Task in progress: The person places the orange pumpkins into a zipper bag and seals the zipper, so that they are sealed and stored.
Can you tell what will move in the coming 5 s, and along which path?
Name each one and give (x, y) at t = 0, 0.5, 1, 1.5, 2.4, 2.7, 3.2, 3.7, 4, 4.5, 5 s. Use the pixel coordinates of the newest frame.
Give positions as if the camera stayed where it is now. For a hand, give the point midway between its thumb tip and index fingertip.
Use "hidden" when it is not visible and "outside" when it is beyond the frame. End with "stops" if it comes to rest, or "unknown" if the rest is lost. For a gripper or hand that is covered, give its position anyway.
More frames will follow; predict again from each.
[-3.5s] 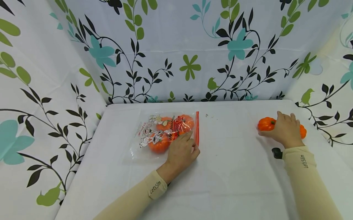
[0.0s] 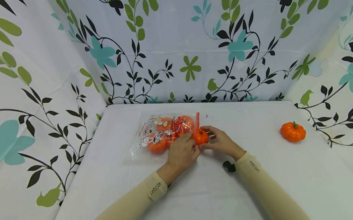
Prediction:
small orange pumpkin: (157, 144) (151, 142) (151, 142) (147, 140) (143, 137) stops
small orange pumpkin: (174, 140) (171, 142) (170, 143) (167, 144) (161, 145) stops
right hand: (197, 137) (193, 138) (196, 138) (193, 139) (191, 140) (200, 136) (223, 127) (255, 118) (273, 119) (290, 128) (294, 131)

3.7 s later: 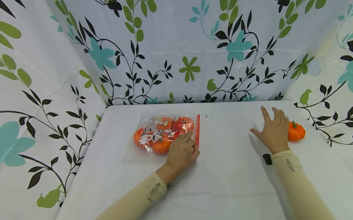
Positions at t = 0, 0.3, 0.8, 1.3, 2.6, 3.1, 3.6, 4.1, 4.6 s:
small orange pumpkin: (293, 132) (293, 132) (293, 132) (293, 131) (293, 131) (283, 129) (253, 125) (228, 129) (211, 134)
right hand: (254, 118) (272, 119) (289, 127) (293, 131) (292, 134) (282, 130) (252, 125) (227, 129) (210, 134)

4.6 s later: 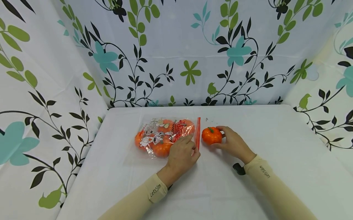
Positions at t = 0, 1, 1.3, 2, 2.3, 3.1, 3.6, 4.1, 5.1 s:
small orange pumpkin: (212, 136) (201, 134) (199, 134) (196, 133) (196, 133) (190, 128) (189, 126) (184, 126) (181, 125)
small orange pumpkin: (144, 140) (144, 140) (144, 140) (144, 140) (144, 140) (142, 143) (141, 145) (140, 148) (141, 149)
small orange pumpkin: (165, 128) (165, 128) (163, 129) (160, 131) (160, 131) (157, 132) (155, 132) (149, 131) (147, 132)
small orange pumpkin: (185, 128) (183, 127) (181, 126) (179, 126) (178, 126) (173, 123) (171, 123) (165, 122) (164, 123)
right hand: (211, 136) (200, 134) (198, 133) (201, 133) (199, 136) (196, 132) (195, 130) (192, 134) (199, 131)

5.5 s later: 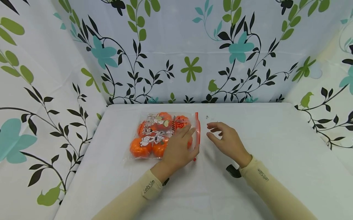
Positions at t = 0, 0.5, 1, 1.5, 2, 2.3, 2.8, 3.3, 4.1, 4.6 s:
left hand: (194, 137) (191, 140) (191, 159) (191, 159) (193, 158) stops
right hand: (204, 129) (201, 146) (201, 156) (197, 164) (196, 163) (196, 161) (195, 160) (196, 159) (195, 153) (195, 149)

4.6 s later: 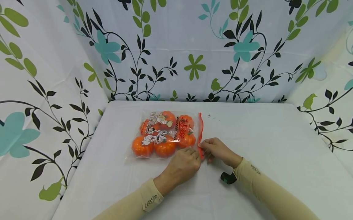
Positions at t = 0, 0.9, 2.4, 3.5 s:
clear printed zipper bag with red seal: (167, 134) (168, 136) (173, 143) (175, 135)
small orange pumpkin: (185, 123) (185, 123) (189, 126) (197, 123)
small orange pumpkin: (142, 147) (142, 147) (150, 157) (153, 144)
small orange pumpkin: (165, 146) (165, 146) (173, 155) (174, 146)
small orange pumpkin: (149, 128) (149, 128) (154, 137) (161, 127)
small orange pumpkin: (167, 120) (167, 120) (171, 127) (179, 120)
left hand: (196, 156) (198, 159) (205, 166) (195, 166)
right hand: (197, 148) (196, 141) (201, 126) (209, 121)

